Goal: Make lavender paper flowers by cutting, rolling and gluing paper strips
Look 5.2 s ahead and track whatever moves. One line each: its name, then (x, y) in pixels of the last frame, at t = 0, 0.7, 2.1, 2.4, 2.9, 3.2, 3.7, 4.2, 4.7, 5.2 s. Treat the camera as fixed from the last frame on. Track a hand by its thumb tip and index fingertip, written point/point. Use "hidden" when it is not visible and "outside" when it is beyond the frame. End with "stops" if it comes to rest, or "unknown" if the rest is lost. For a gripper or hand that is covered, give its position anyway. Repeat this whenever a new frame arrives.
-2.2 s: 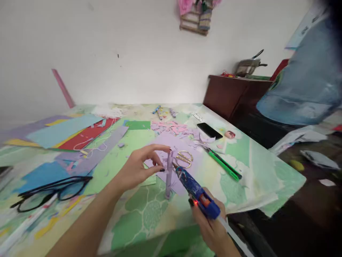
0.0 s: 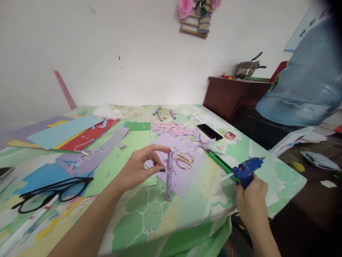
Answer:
blue hot glue gun: (247, 171) (244, 178) stops
rolled lavender paper flower stem: (169, 175) (169, 171) (169, 169) (169, 169) (169, 169) (169, 169) (170, 169) (169, 169) (172, 165) (174, 165)
left hand: (163, 166)/(170, 151) (165, 164)/(169, 151) (166, 160)/(163, 151) (167, 159)/(164, 151) (166, 158)/(164, 152) (166, 159)/(163, 153) (165, 156)/(162, 152) (167, 159)/(165, 155) (162, 152)/(161, 151) (177, 170)/(174, 167)
right hand: (239, 181)/(248, 172) (169, 190)/(170, 177) (166, 186)/(168, 187) (166, 186)/(168, 189) (166, 186)/(167, 187) (166, 185)/(167, 187) (167, 185)/(167, 186) (166, 185)/(168, 186) (165, 184)/(167, 188) (167, 183)/(172, 188)

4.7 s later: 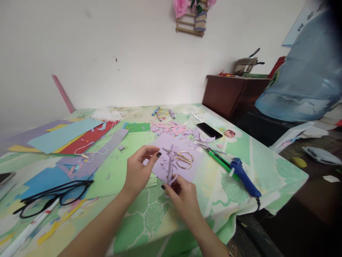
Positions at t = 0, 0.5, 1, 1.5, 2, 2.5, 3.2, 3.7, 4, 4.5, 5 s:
blue hot glue gun: (244, 177) (244, 177) (244, 177) (242, 175) (244, 171) (217, 173) (194, 169) (190, 169) (194, 170) (188, 176) (186, 176)
rolled lavender paper flower stem: (171, 166) (173, 166) (169, 166) (168, 164) (166, 164) (168, 162) (173, 168) (174, 167) (173, 166) (166, 159) (167, 157)
left hand: (161, 153)/(159, 151) (176, 170)/(174, 167) (170, 167)/(172, 163) (172, 166)/(171, 162) (172, 164)/(166, 163) (173, 165)/(167, 161) (178, 169)/(171, 167) (180, 171)/(172, 168) (178, 168)/(172, 166) (173, 165)/(167, 160) (173, 164)/(167, 161)
right hand: (164, 185)/(167, 188) (167, 183)/(172, 188) (199, 190)/(196, 183) (241, 179)/(249, 173) (240, 176)/(245, 172) (202, 174)/(202, 174) (178, 178)/(184, 173) (176, 178)/(182, 173) (184, 175)/(185, 174) (181, 181)/(181, 185) (178, 181)/(181, 187)

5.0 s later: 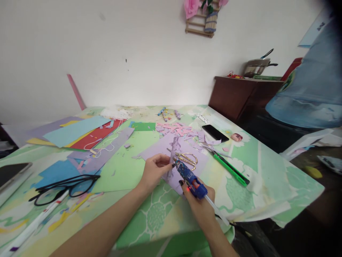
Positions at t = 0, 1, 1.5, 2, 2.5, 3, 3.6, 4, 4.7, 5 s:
blue hot glue gun: (190, 178) (191, 180) (191, 180) (192, 180) (191, 180) (192, 180) (266, 175) (258, 178) stops
rolled lavender paper flower stem: (172, 158) (173, 157) (173, 157) (173, 157) (174, 157) (173, 157) (171, 154) (172, 156) (183, 160) (182, 160)
left hand: (177, 165)/(171, 162) (177, 166)/(171, 162) (177, 166)/(171, 162) (177, 165)/(171, 162) (178, 166)/(172, 162) (177, 166)/(172, 162) (175, 162)/(170, 159) (177, 165)/(172, 161) (150, 152)/(151, 148) (133, 155)/(131, 153)
right hand: (182, 183)/(185, 189) (183, 183)/(187, 190) (183, 183)/(185, 188) (184, 183)/(186, 189) (182, 183)/(185, 189) (184, 182)/(185, 187) (249, 176)/(258, 179) (248, 176)/(259, 170) (181, 179)/(180, 177) (179, 181)/(179, 177)

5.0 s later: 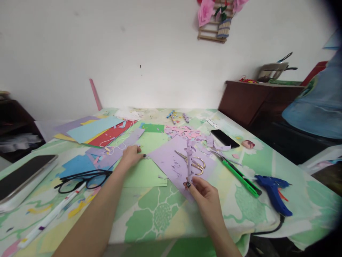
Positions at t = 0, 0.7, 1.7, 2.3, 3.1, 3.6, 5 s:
rolled lavender paper flower stem: (190, 163) (189, 164) (186, 164) (183, 165) stops
left hand: (143, 155)/(141, 152) (147, 155)/(147, 154) (177, 162)/(174, 160) (183, 163)/(178, 161) (182, 165)/(176, 161) (182, 166)/(176, 161) (183, 166)/(180, 166)
right hand: (186, 184)/(186, 180) (187, 184)/(187, 181) (186, 185)/(185, 184) (183, 186)/(182, 185) (182, 188)/(182, 187) (181, 189)/(180, 186) (183, 187)/(183, 187)

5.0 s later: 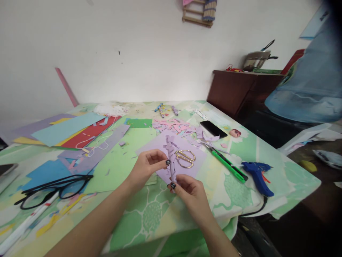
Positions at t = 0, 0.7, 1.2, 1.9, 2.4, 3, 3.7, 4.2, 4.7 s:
rolled lavender paper flower stem: (172, 161) (170, 162) (172, 161) (185, 159) (184, 163) (183, 163) stops
small lavender paper piece: (122, 143) (122, 143) (122, 143) (122, 143) (122, 143) (122, 144) (122, 144) (140, 140) (151, 149)
left hand: (171, 162)/(167, 162) (172, 163)/(169, 157) (172, 163)/(170, 155) (146, 141)/(146, 144) (151, 147)/(148, 147) (122, 136)/(123, 144) (125, 145)/(125, 143) (139, 139)/(140, 139) (153, 151)/(152, 144)
right hand: (171, 184)/(173, 183) (173, 184)/(171, 181) (173, 183)/(172, 180) (184, 176)/(181, 174) (180, 182)/(181, 178) (175, 188)/(181, 183) (176, 188)/(180, 184) stops

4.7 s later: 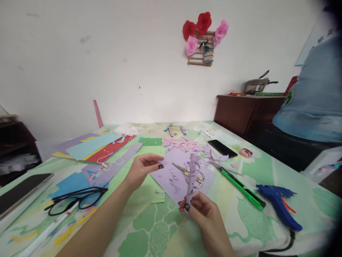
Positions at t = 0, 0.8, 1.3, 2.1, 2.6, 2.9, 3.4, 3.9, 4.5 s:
small lavender paper piece: (161, 163) (160, 161) (153, 162) (154, 165) (154, 167) (158, 167) (171, 178) (171, 179) (165, 183)
left hand: (163, 166)/(162, 159) (161, 163)/(163, 163) (153, 164)/(153, 163) (154, 166)/(154, 162) (155, 168)/(155, 164) (159, 169)/(159, 166) (173, 179)/(170, 176) (173, 181)/(174, 178) (171, 189)/(175, 178)
right hand: (185, 204)/(186, 203) (184, 205)/(184, 204) (187, 203)/(188, 201) (187, 204)/(189, 201) (187, 204)/(188, 200) (186, 203)/(187, 204) (185, 203)/(186, 205) (184, 202)/(187, 208) (183, 204)/(188, 210)

